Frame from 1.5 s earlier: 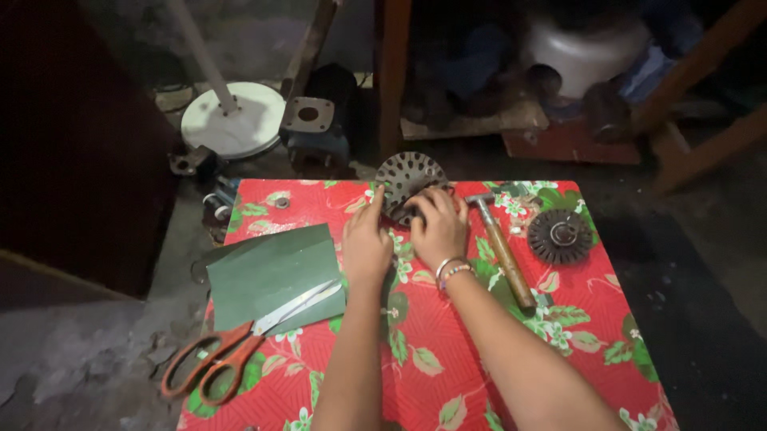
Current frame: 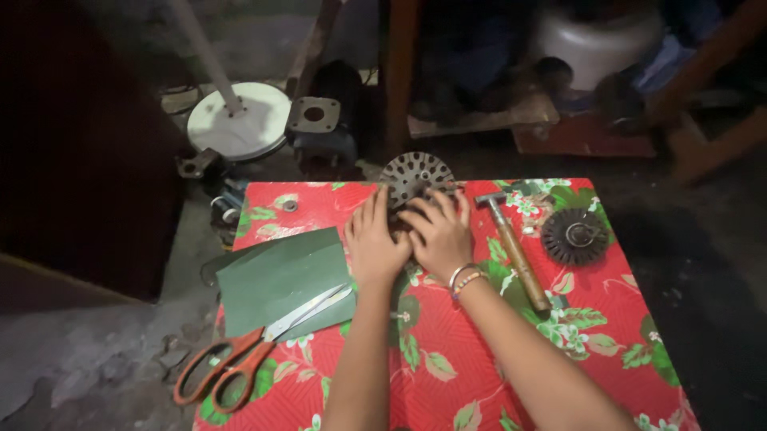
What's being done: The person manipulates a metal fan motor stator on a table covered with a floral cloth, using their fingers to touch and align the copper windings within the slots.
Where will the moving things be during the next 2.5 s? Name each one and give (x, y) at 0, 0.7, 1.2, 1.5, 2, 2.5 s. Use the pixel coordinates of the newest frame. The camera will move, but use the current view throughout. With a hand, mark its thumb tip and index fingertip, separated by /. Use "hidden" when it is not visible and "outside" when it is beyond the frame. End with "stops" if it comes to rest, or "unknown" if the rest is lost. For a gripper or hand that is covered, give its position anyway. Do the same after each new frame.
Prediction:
left hand: (400, 231)/(382, 186) (396, 224)/(388, 207) (396, 220)/(393, 203) (391, 217)/(389, 208) (399, 212)/(381, 188) (388, 205)/(373, 198)
right hand: (413, 230)/(405, 215) (426, 214)/(422, 204) stops

